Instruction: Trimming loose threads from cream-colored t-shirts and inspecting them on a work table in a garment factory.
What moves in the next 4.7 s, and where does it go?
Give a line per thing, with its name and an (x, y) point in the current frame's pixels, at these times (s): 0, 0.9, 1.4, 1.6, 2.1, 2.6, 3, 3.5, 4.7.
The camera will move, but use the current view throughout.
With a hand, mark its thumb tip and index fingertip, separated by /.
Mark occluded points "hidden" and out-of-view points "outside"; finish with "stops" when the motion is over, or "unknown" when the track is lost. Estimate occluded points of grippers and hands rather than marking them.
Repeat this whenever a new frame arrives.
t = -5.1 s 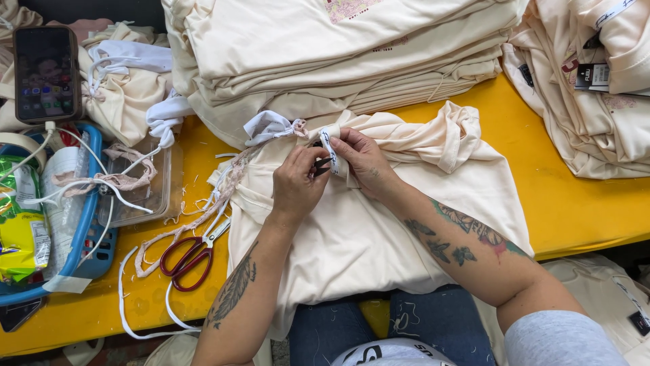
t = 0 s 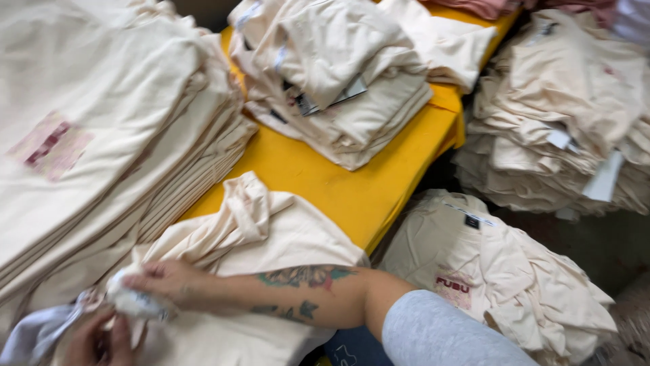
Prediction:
cream t-shirt: (249, 264) (225, 345) (218, 340) (219, 337) (214, 350) (217, 342) (210, 347) (228, 321) (203, 348)
small black thread snips: (103, 344) (107, 338) (120, 326) (102, 332) (98, 346) (41, 360) (83, 332) (105, 331) outside
left hand: (118, 315)/(116, 305) (118, 339)/(108, 327) (125, 332)/(117, 320) (108, 335)/(105, 323) (109, 338)/(99, 324) (47, 361)/(20, 351) (110, 333)/(73, 318) (115, 337)/(104, 323) outside
right hand: (123, 280)/(123, 291) (125, 292)/(126, 291) (121, 299)/(120, 299) (121, 296)/(119, 296) (133, 333)/(121, 335) (164, 339)/(138, 326) (132, 289)/(135, 276) (204, 201)/(188, 205) (181, 219)/(179, 223)

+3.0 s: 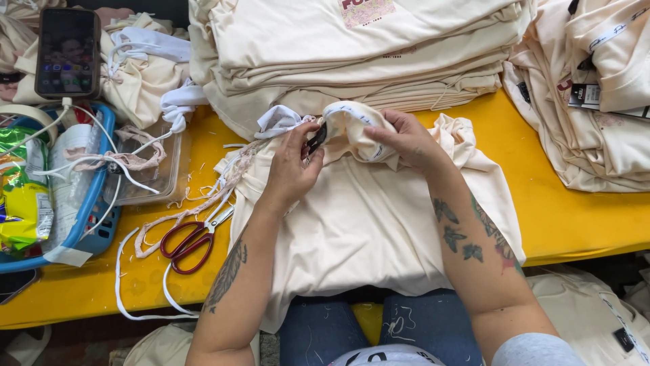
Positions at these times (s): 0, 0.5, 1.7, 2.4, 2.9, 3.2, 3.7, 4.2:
small black thread snips: (316, 137) (304, 150) (239, 128) (230, 128) (300, 161) (307, 159) (315, 156) (308, 152)
left hand: (324, 151)/(320, 123) (305, 158)/(307, 145) (257, 112)/(263, 131) (244, 113)/(251, 129) (329, 152)/(325, 146) (329, 151)/(329, 147) (327, 148)/(327, 143) (322, 148)/(319, 141)
right hand: (363, 134)/(365, 128) (426, 115)/(415, 109) (422, 113)/(416, 115) (387, 145)/(383, 145) (335, 146)/(332, 145) (334, 143)/(332, 142) stops

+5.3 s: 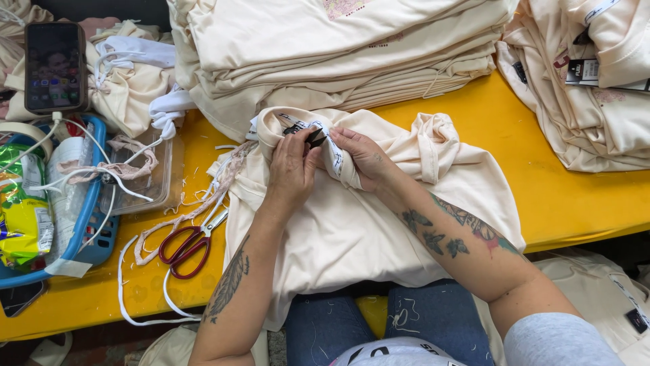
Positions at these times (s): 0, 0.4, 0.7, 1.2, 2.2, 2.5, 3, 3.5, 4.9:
small black thread snips: (315, 137) (319, 140) (316, 140) (316, 140) (295, 159) (293, 160) (290, 156) (304, 156) (315, 143)
left hand: (318, 146)/(313, 127) (319, 149)/(318, 130) (318, 147)/(317, 130) (317, 148)/(317, 129) (317, 145)/(315, 140) (313, 146)/(312, 141) (302, 144)/(302, 141) (312, 149)/(312, 146) (316, 147)/(318, 131)

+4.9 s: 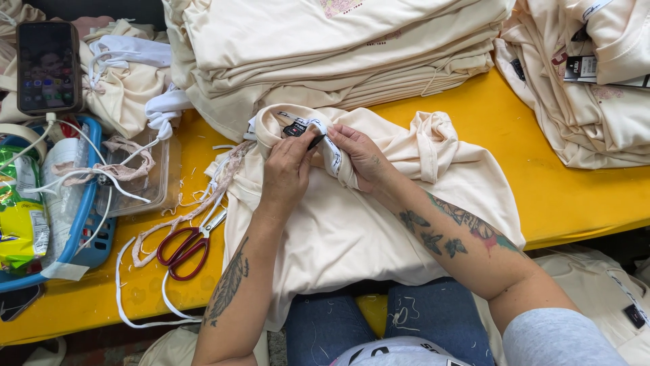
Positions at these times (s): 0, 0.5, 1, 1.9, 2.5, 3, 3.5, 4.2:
cream t-shirt: (366, 216) (368, 205) (372, 222) (363, 177) (362, 181) (367, 182) (374, 165) (367, 181)
small black thread snips: (315, 141) (257, 128) hidden hidden hidden (197, 261) (280, 283) (224, 299)
left hand: (316, 146)/(318, 130) (267, 133)/(257, 116) (238, 235)/(233, 226) (213, 244)/(219, 236) (192, 271)/(204, 254) (217, 262)/(203, 252) (279, 288)/(291, 258) (248, 291)/(242, 299)
right hand: (329, 130)/(324, 133) (400, 80)/(387, 58) (495, 172)/(489, 169) (531, 206)/(532, 198) (534, 226)/(542, 223) (525, 206)/(545, 222) (524, 200)/(547, 215) (533, 212)/(545, 220)

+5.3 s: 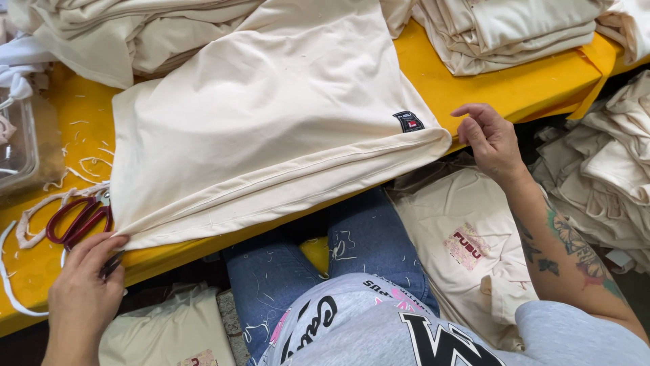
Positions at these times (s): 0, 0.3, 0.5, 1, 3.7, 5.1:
cream t-shirt: (269, 117) (266, 116) (269, 117) (270, 121) (298, 157) (299, 150)
small black thread snips: (109, 266) (106, 262) (96, 265) (35, 245) hidden (147, 113)
left hand: (115, 268)/(125, 239) (114, 259)/(119, 238) (118, 244)/(117, 242) (81, 227)/(67, 220) (81, 302)/(88, 272) (164, 109)/(169, 101)
right hand: (466, 119)/(456, 115) (455, 131)/(452, 123) (444, 138)/(438, 133) (446, 96)/(427, 93) (507, 133)/(492, 123) (330, 49)/(328, 43)

